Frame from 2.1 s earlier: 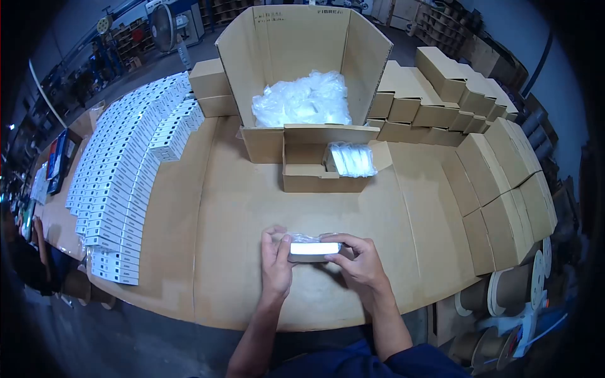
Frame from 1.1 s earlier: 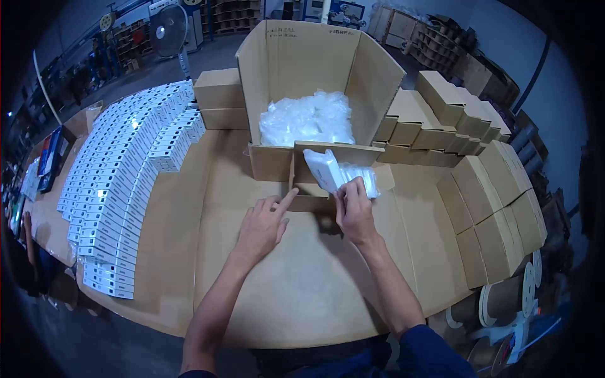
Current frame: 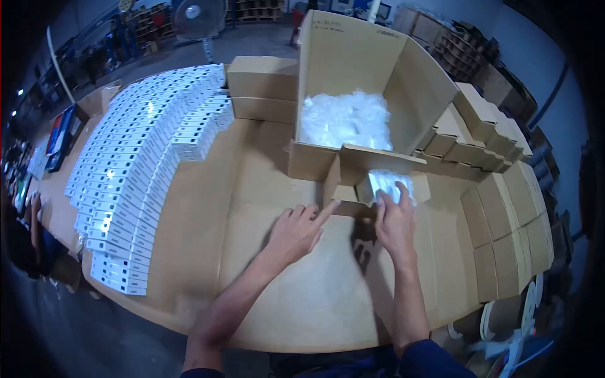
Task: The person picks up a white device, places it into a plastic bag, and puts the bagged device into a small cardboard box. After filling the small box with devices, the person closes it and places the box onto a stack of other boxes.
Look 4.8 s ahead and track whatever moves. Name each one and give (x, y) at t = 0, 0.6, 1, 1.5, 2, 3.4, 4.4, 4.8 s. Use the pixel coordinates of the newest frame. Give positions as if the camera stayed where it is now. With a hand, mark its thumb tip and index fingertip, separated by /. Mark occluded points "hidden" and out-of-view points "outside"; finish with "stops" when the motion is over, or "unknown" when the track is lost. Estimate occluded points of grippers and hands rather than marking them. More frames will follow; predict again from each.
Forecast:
white square device: hidden (182, 150) (181, 148) (196, 154) (391, 107) (409, 93) (400, 240) (391, 266)
clear plastic bag: hidden hidden hidden hidden hidden (375, 108) (359, 268) (359, 268)
left hand: (318, 233)/(334, 199) (193, 176)/(184, 153) (181, 159)/(181, 140) (193, 177)/(192, 160) (336, 117)/(347, 107) (361, 75)/(343, 56) (327, 267)/(337, 273) (330, 267)/(321, 254)
right hand: (386, 203)/(387, 191) (236, 169)/(224, 152) (215, 148)/(200, 134) (216, 160)/(218, 138) (393, 129)/(380, 119) (399, 94)/(395, 100) (386, 261)/(379, 258) (374, 288)/(378, 282)

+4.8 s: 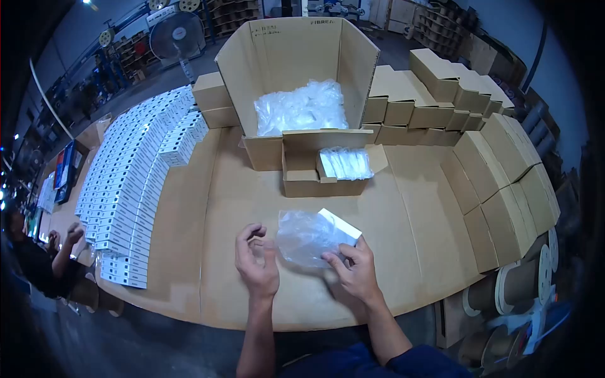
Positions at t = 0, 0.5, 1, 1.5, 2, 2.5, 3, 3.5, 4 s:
white square device: (337, 234) (339, 236) (344, 230) (364, 212) (314, 230) (315, 232) (307, 233) (311, 249) (317, 246)
clear plastic bag: (306, 239) (314, 248) (306, 245) (314, 254) (317, 258) (315, 260) (311, 260) (311, 250) (315, 243)
left hand: (270, 237)/(263, 227) (305, 241)/(302, 236) (312, 266)/(289, 228) (317, 267)/(307, 254) (321, 266)/(312, 249) (310, 260)/(309, 246) (282, 244)/(297, 237) (279, 238)/(293, 224) (299, 241)/(303, 225)
right hand: (324, 258)/(330, 252) (331, 254)/(335, 250) (332, 250)/(336, 247) (374, 226)/(381, 208) (343, 236)/(323, 230) (344, 235)/(322, 227) (330, 238)/(331, 232) (336, 237)/(335, 235) (342, 229)/(345, 226)

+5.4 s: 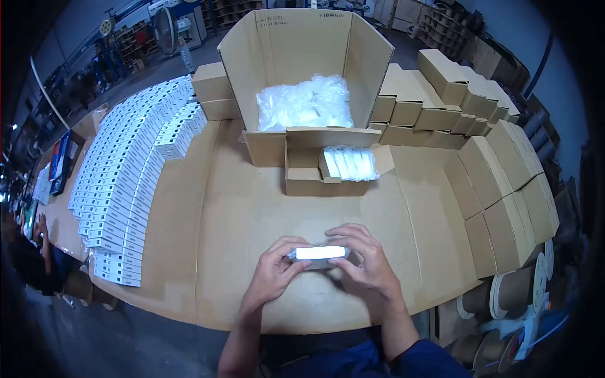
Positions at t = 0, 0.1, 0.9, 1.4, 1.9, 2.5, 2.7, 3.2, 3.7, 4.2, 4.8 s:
white square device: (320, 255) (317, 252) (315, 154) (322, 161) stops
clear plastic bag: (320, 257) (317, 254) (315, 154) (322, 161) stops
white square device: hidden hidden hidden hidden hidden (163, 147) (163, 148) (166, 147) (309, 81) (340, 70) (358, 151)
clear plastic bag: hidden hidden hidden hidden hidden hidden hidden hidden hidden (290, 72) (313, 191)
left hand: (310, 264)/(311, 250) (307, 259)/(307, 245) (283, 209)/(287, 176) (282, 211)/(286, 176) (243, 212)/(242, 194) (165, 160)/(161, 141) (162, 159)/(160, 141) (167, 167)/(164, 157) (262, 118)/(270, 105) (275, 64)/(277, 69) (286, 183)/(291, 192)
right hand: (332, 260)/(332, 243) (332, 259)/(331, 243) (320, 172)/(324, 167) (323, 173)/(328, 174) (298, 187)/(301, 166) (193, 153)/(182, 135) (190, 149)/(177, 134) (182, 155)/(189, 129) (314, 96)/(301, 92) (322, 85)/(328, 65) (342, 173)/(346, 173)

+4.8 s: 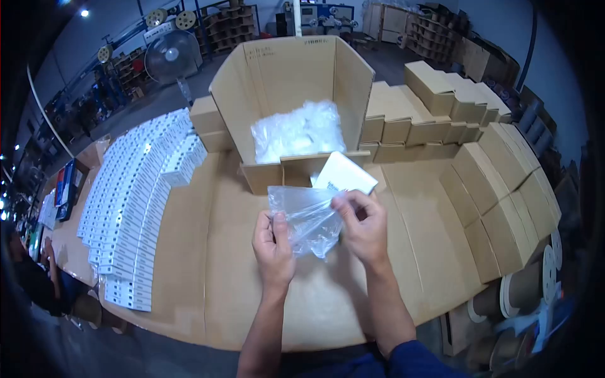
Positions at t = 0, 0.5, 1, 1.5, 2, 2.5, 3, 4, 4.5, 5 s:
white square device: (344, 179) (332, 274) (337, 269) (345, 266) (343, 273) (343, 270) (346, 252) (309, 263) (311, 275) (318, 279)
clear plastic bag: (305, 219) (293, 268) (305, 280) (324, 284) (322, 288) (307, 282) (320, 286) (312, 281) (311, 274) (317, 275)
left hand: (280, 214)/(286, 221) (266, 267)/(275, 269) (318, 287)/(300, 267) (314, 279)/(312, 271) (312, 281)/(307, 278) (320, 299)/(298, 268) (323, 298)/(308, 277) (290, 274)/(299, 265) (283, 272)/(292, 252) (301, 272)/(309, 265)
right hand: (330, 201)/(335, 201) (319, 290)/(324, 289) (326, 287)/(330, 285) (332, 286)/(338, 281) (332, 293)/(335, 287) (333, 290)/(335, 283) (360, 261)/(355, 254) (330, 269)/(335, 259) (335, 267)/(336, 265) (342, 262)/(345, 258)

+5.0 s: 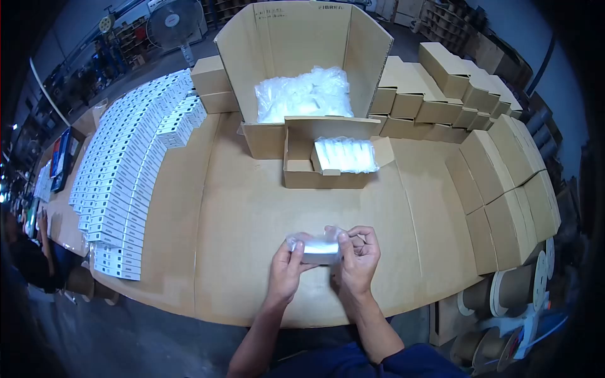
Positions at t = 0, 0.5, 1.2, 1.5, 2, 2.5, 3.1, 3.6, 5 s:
white square device: (318, 250) (315, 250) (306, 246) (297, 225) (312, 148) (314, 153) stops
clear plastic bag: (317, 247) (317, 245) (306, 247) (297, 225) (312, 148) (314, 153) stops
white square device: hidden hidden hidden hidden hidden hidden hidden (165, 134) (342, 53)
left hand: (299, 242)/(308, 234) (289, 237)/(302, 238) (301, 253)/(301, 240) (290, 237)/(286, 210) (277, 203)/(287, 172) (273, 195)/(286, 168) (224, 193)/(224, 180) (164, 148)/(161, 129) (273, 86)/(272, 82)
right hand: (345, 234)/(348, 230) (323, 262)/(320, 246) (325, 252)/(320, 238) (327, 235)/(321, 228) (321, 168)/(324, 160) (314, 165)/(318, 164) (267, 198)/(266, 181) (191, 135)/(180, 121) (338, 71)/(332, 63)

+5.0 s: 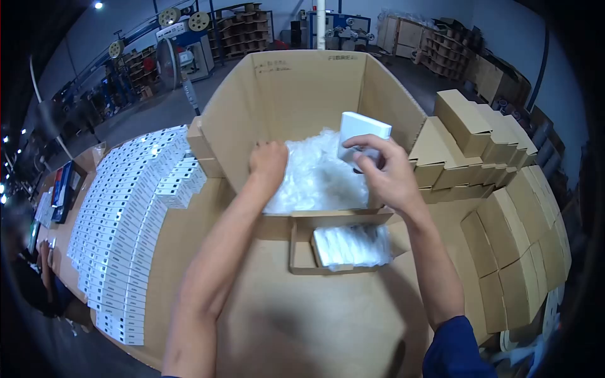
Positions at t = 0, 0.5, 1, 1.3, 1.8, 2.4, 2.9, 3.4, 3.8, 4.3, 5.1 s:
white square device: (363, 139) (336, 137) (349, 147) (351, 147) (348, 318) (348, 350) (347, 351) (354, 346) (356, 348) (384, 329) (346, 359)
clear plastic bag: hidden (316, 145) (312, 151) (304, 151) (309, 318) (317, 374) outside (331, 371) (325, 357) (322, 353) (327, 356)
left hand: (277, 159)/(276, 153) (314, 134)/(311, 129) (303, 134)/(294, 131) (291, 146)/(294, 148) (262, 299)/(279, 309) (310, 376)/(309, 373) (331, 366)/(334, 363) (331, 365)/(331, 363) (311, 349)/(287, 320) (331, 371)/(320, 349) (334, 370)/(322, 348)
right hand: (356, 159)/(349, 147) (321, 154)/(327, 154) (341, 150)/(343, 153) (333, 159)/(337, 158) (324, 334)/(328, 325) (337, 363)/(337, 362) (341, 363)/(339, 365) (341, 360)/(346, 358) (343, 364)/(349, 360) (381, 341)/(383, 325) (357, 353)/(368, 340)

